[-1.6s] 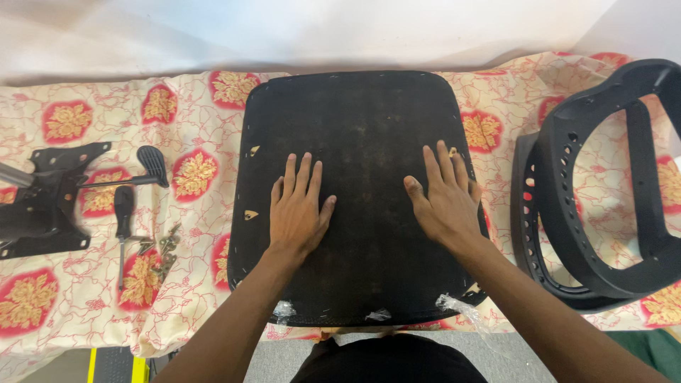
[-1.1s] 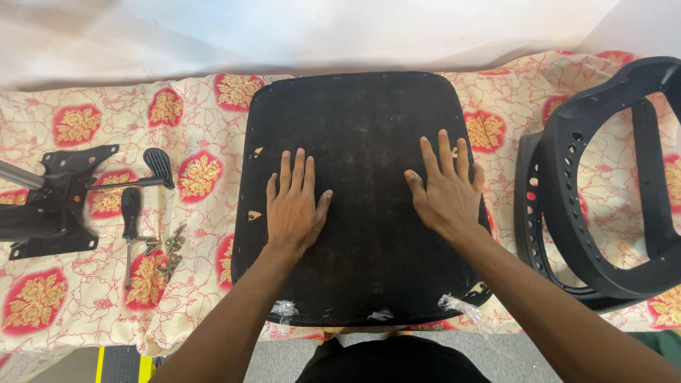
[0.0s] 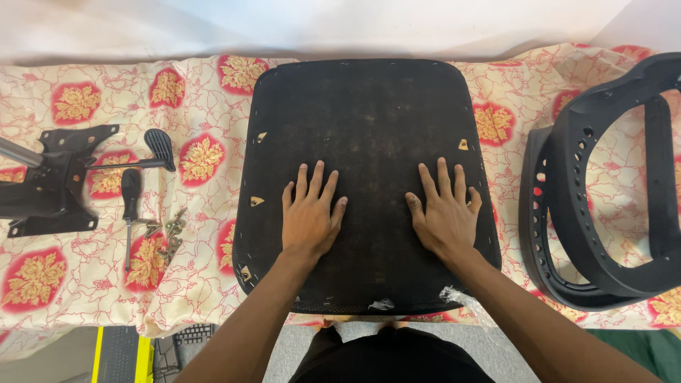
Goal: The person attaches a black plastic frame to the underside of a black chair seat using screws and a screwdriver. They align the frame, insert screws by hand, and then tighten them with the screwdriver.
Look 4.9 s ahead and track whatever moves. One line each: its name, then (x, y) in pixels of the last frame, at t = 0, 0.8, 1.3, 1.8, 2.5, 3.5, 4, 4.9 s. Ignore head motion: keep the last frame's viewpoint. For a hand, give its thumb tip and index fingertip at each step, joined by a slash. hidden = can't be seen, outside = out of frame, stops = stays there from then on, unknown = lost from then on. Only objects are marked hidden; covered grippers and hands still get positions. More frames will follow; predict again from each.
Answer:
black chair seat: (364, 183) (364, 183) (364, 183) (368, 193) (388, 163) (369, 175) (377, 177) (350, 196)
left hand: (344, 199)/(332, 171) (345, 203)/(336, 178) (339, 209)/(331, 175) (275, 213)/(243, 195) (288, 181)/(270, 209) (318, 230)/(304, 234) (339, 240)/(331, 231) (360, 293)/(340, 297)
right hand: (409, 195)/(424, 166) (413, 199)/(428, 171) (441, 207)/(468, 173) (465, 213)/(474, 216) (487, 164)/(508, 181) (488, 173)/(529, 160) (471, 181)/(466, 181) (458, 179)/(463, 181)

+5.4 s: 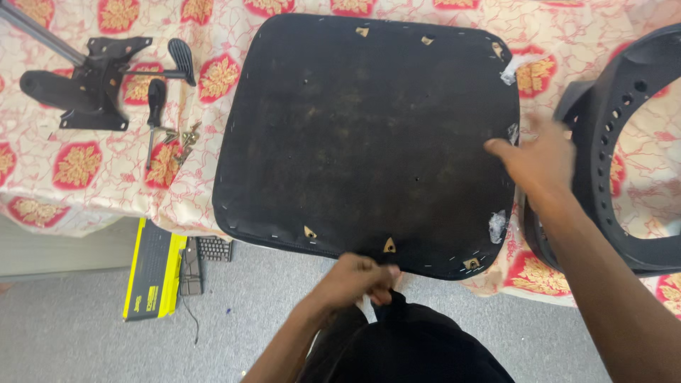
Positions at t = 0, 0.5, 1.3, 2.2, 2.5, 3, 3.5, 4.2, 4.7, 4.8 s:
black chair seat: (370, 144) (386, 157) stops
black plastic armrest frame: (638, 154) outside (586, 248) (469, 254) (488, 294) (523, 362) outside (387, 367) (415, 306) (417, 301)
left hand: (398, 269)/(388, 287) (384, 185)/(385, 188) (434, 151)/(443, 91) (363, 134)/(357, 137) (395, 138)/(391, 138) (480, 165)/(467, 123) (377, 303)/(438, 277) (341, 328)/(371, 285) (353, 281)/(381, 254) (352, 282)/(379, 251)
right hand: (493, 151)/(531, 124) (591, 155)/(647, 136) (451, 244)/(510, 182) (432, 333)/(434, 289) outside/(667, 170) outside/(612, 282) (554, 338)/(559, 324) (454, 327)/(422, 326) (446, 284)/(420, 303) (447, 282)/(421, 301)

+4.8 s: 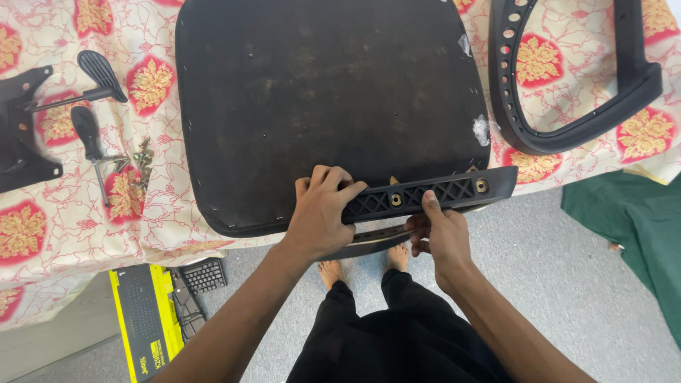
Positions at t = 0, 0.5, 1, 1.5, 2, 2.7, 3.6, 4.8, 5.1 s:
black plastic armrest frame: (412, 204) (406, 202) (399, 199) (401, 203) (402, 206) (395, 216) (397, 209) (388, 212) (388, 213)
left hand: (346, 229)/(360, 190) (366, 225)/(365, 186) (362, 218)/(346, 177) (243, 186)/(207, 223) (238, 191)/(222, 220) (316, 252)/(294, 235) (330, 247)/(313, 246) (317, 248)/(304, 249) (322, 245)/(307, 251)
right hand: (429, 193)/(413, 221) (431, 201)/(444, 243) (464, 137)/(476, 140) (458, 130)/(480, 139) (462, 120)/(481, 144) (457, 130)/(475, 148) (486, 142)/(469, 167) (478, 179)/(482, 171) (480, 178)/(483, 171)

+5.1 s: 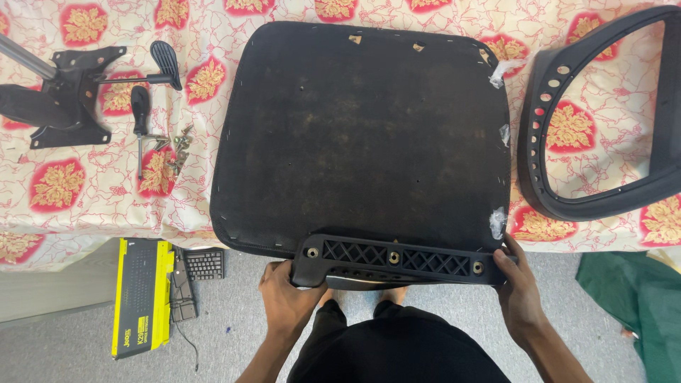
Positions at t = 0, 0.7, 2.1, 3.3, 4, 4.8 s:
black plastic armrest frame: (398, 262) (400, 261) (402, 257) (393, 262) (384, 261) (387, 266)
left hand: (326, 279)/(311, 280) (328, 281)/(314, 279) (329, 277)/(314, 279) (207, 194)/(205, 193) (175, 155)/(173, 151) (177, 153)/(179, 147)
right hand: (498, 251)/(503, 240) (494, 253)/(510, 231) (471, 284)/(505, 248) (375, 276)/(366, 242) (369, 283)/(363, 245) (382, 284)/(371, 246)

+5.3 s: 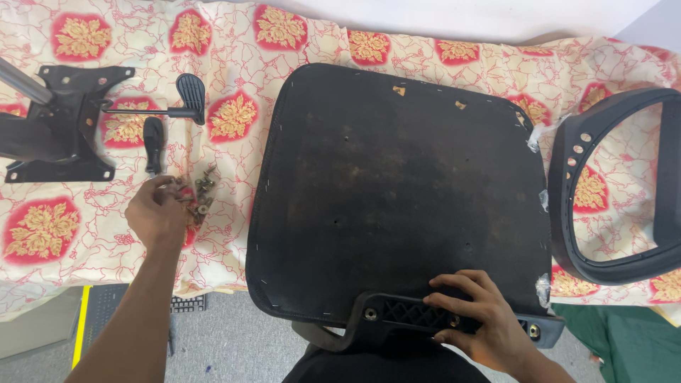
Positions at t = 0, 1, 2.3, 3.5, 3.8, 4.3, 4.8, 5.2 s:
left hand: (168, 189)/(171, 181) (181, 179)/(180, 170) (249, 178)/(243, 171) (174, 196)/(164, 181) (174, 194)/(166, 189) (355, 231)/(353, 229) (454, 285)/(449, 280) (470, 286)/(452, 278)
right hand: (434, 345)/(422, 300) (434, 346)/(422, 302) (431, 346)/(423, 297) (430, 343)/(422, 294) (430, 343)/(421, 295) (429, 341)/(425, 293) (437, 312)/(444, 280) (453, 284)/(452, 274)

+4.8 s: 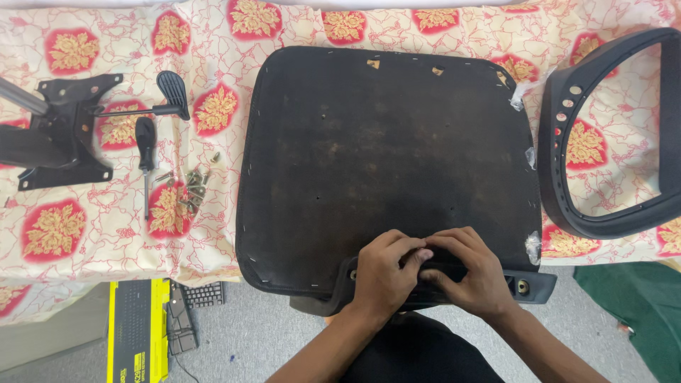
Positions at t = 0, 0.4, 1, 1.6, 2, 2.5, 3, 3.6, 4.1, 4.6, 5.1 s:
black plastic armrest frame: (434, 284) (431, 282) (434, 283) (450, 278) (453, 279) (449, 280) stops
metal screw: hidden (433, 244) (455, 234) (552, 247) (537, 274) (540, 281) (536, 280) (529, 278) (529, 278) (528, 277) hidden
left hand: (430, 247)/(427, 243) (447, 247)/(431, 242) (464, 308)/(456, 262) (484, 296)/(470, 255) (487, 300)/(468, 257) (483, 302)/(465, 260) stops
right hand: (421, 276)/(427, 245) (436, 248)/(434, 239) (457, 236)/(460, 227) (550, 246)/(554, 238) (546, 279)/(549, 267) (549, 288)/(552, 275) (541, 283)/(546, 275) (531, 281)/(532, 273) (517, 267)/(535, 287) (533, 286)/(532, 273) (521, 280)/(540, 281)

